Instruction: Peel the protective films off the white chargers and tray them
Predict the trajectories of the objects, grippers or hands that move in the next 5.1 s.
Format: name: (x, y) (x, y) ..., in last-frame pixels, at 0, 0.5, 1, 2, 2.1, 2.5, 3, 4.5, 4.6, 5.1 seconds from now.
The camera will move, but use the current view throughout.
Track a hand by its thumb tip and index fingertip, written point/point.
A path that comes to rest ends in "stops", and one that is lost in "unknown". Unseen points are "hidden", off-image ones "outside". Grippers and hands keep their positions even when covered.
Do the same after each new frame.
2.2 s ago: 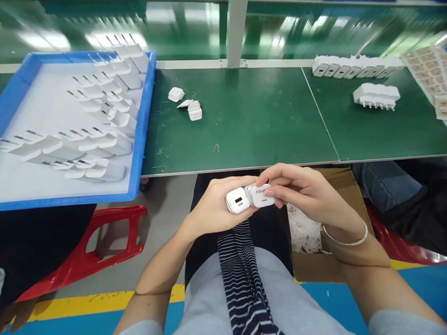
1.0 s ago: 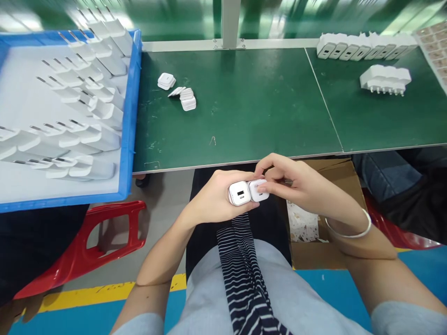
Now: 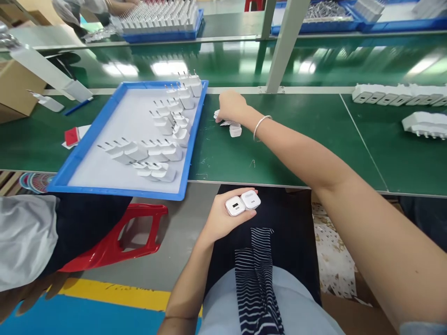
white charger: (235, 206) (227, 206) (225, 207) (240, 187) (241, 186) (246, 190) (246, 195) (263, 198) stops
white charger: (251, 199) (241, 200) (238, 200) (256, 180) (257, 180) (268, 187) (268, 191) (275, 183) stops
stack of white film labels: (218, 115) (218, 115) (219, 115) (266, 164) (268, 163) (261, 166) (260, 173) (264, 172) stops
white film label: (251, 199) (241, 200) (238, 200) (249, 170) (251, 169) (267, 184) (268, 190) (275, 183) stops
left hand: (259, 214)/(255, 193) (248, 213)/(245, 194) (244, 214)/(242, 195) (254, 183)/(261, 168) (257, 183)/(263, 167) (273, 207)/(278, 178) (276, 213)/(278, 181) (276, 196)/(281, 175) stops
right hand: (219, 122)/(219, 113) (220, 123)/(218, 115) (222, 121)/(218, 109) (264, 170)/(263, 168) (265, 171)/(266, 165) (266, 172)/(275, 166) (272, 177)/(272, 182) (272, 199)/(278, 204) stops

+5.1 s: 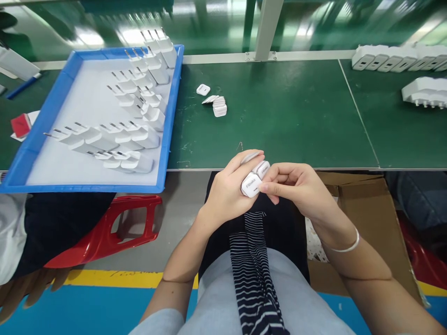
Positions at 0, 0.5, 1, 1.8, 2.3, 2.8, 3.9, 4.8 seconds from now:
white charger: (250, 185) (251, 186) (251, 186) (244, 186) (248, 190) (241, 204) (132, 191) (149, 165)
white charger: (263, 170) (263, 171) (262, 171) (263, 175) (265, 176) (240, 164) (88, 177) (91, 174)
stack of white film labels: (250, 157) (252, 158) (252, 159) (247, 157) (247, 162) (220, 152) hidden hidden
white film label: (263, 169) (264, 170) (263, 170) (264, 175) (266, 176) (242, 164) hidden hidden
left hand: (265, 182)/(269, 160) (263, 183)/(270, 162) (259, 181)/(268, 161) (270, 187)/(270, 163) (263, 186)/(269, 164) (248, 177)/(243, 150) (106, 182)/(90, 166) (109, 188)/(112, 160)
right hand: (256, 188)/(268, 193) (257, 190)/(270, 192) (253, 189)/(271, 192) (269, 180)/(278, 176) (251, 190)/(261, 168) (246, 209)/(242, 192) (136, 200)/(122, 193) (140, 176)/(119, 166)

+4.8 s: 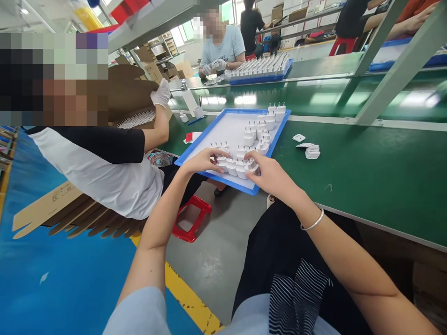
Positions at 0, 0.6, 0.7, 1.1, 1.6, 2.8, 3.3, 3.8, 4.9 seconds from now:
white charger: (253, 168) (248, 173) (248, 173) (246, 179) stops
pair of white chargers: (222, 148) (222, 148) (222, 148) (222, 148) (222, 151) (227, 158) stops
pair of white chargers: (244, 154) (244, 154) (244, 154) (244, 154) (247, 155) (247, 162) stops
white charger: hidden hidden hidden hidden (252, 138) (250, 143) (248, 145) (249, 135) (237, 152)
white charger: (263, 148) (263, 148) (263, 148) (263, 148) hidden hidden hidden (271, 132) (255, 153)
white charger: hidden hidden hidden hidden hidden hidden hidden (263, 140) (253, 144)
left hand: (227, 173)/(230, 159) (224, 176)/(226, 164) (224, 175)/(226, 164) (221, 177)/(225, 164) (222, 160)/(221, 149) (220, 138)/(228, 157) (222, 129)/(232, 146) (246, 143)/(246, 134) (234, 158)/(238, 150)
right hand: (250, 172)/(242, 162) (243, 178)/(238, 167) (242, 176)/(239, 166) (235, 183)/(237, 165) (249, 160)/(248, 147) (249, 148)/(248, 156) (251, 145)/(250, 141) (266, 137)/(268, 123) (247, 160)/(254, 158)

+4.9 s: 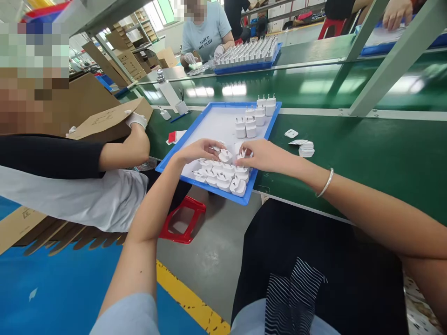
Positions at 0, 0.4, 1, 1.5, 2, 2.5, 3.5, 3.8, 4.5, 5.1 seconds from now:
white charger: (241, 145) (238, 146) (237, 152) (231, 158) stops
pair of white chargers: (246, 129) (246, 129) (246, 129) (246, 129) (246, 129) (244, 127) (242, 153) stops
pair of white chargers: (256, 116) (256, 116) (256, 116) (256, 116) (256, 116) (255, 117) (254, 117) (250, 119) (245, 144) (244, 144)
left hand: (221, 163)/(225, 153) (217, 152)/(223, 150) (219, 159)/(225, 156) (214, 158)/(223, 152) (217, 157)/(223, 154) (217, 154)/(220, 153) (230, 127)/(233, 118) (245, 126)/(245, 122) (234, 141)/(242, 133) (234, 140)/(247, 140)
right hand: (235, 165)/(243, 162) (234, 154)/(236, 143) (225, 154)/(236, 151) (221, 159)/(238, 158) (227, 160)/(239, 160) (240, 134)/(237, 122) (256, 123)/(258, 105) (249, 124)/(250, 114) (254, 105)/(259, 107) (260, 109)/(259, 100)

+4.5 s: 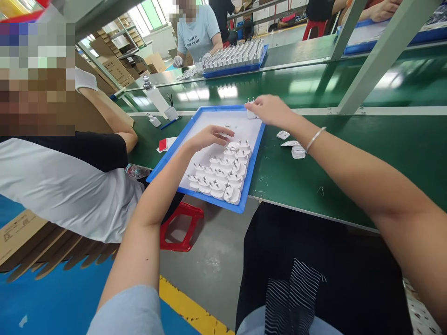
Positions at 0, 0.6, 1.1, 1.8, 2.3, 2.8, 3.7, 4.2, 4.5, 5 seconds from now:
stack of white film labels: hidden hidden hidden hidden hidden hidden (401, 225) (438, 205) outside outside
pair of white chargers: (253, 111) (255, 109) (238, 138) (244, 144) (246, 143) hidden hidden hidden hidden hidden
left hand: (228, 146)/(236, 138) (228, 146)/(241, 145) (224, 137)/(228, 137) (226, 155)/(236, 144) (227, 155)/(235, 145) unknown
right hand: (245, 110)/(251, 111) (252, 112)/(250, 103) (235, 137)/(236, 137) (235, 136)/(236, 139) (238, 132)/(240, 135) (392, 132)/(366, 129) (394, 236)/(379, 211) (422, 214)/(400, 192) (439, 215)/(431, 191) outside/(423, 182)

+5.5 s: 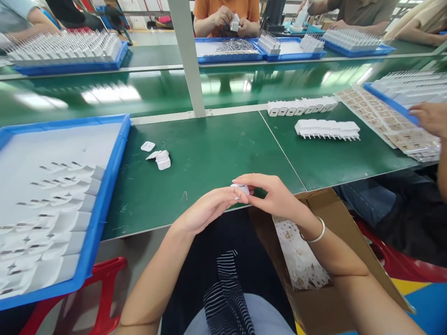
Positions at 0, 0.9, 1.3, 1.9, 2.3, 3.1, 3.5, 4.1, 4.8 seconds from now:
stack of white film labels: (240, 190) (249, 185) (248, 184) (247, 182) (234, 178) (222, 172) (230, 186) (189, 212) (191, 254)
pair of white chargers: (305, 128) (305, 128) (305, 128) (305, 128) (306, 125) (290, 142) (249, 193) (207, 214) (211, 256)
left hand: (239, 193)/(248, 205) (234, 187)/(250, 198) (241, 191)/(258, 194) (246, 197)/(261, 194) (235, 192)/(249, 190) (234, 190)/(240, 178) (261, 214)/(248, 186) (218, 244)/(212, 219) (217, 293)/(213, 265)
right hand: (242, 195)/(233, 186) (249, 193)/(242, 179) (250, 192)/(242, 180) (245, 192)/(237, 180) (294, 130)/(302, 117) (280, 147)/(297, 135) (230, 213)/(264, 190) (228, 235)/(222, 222) (220, 235)/(223, 237)

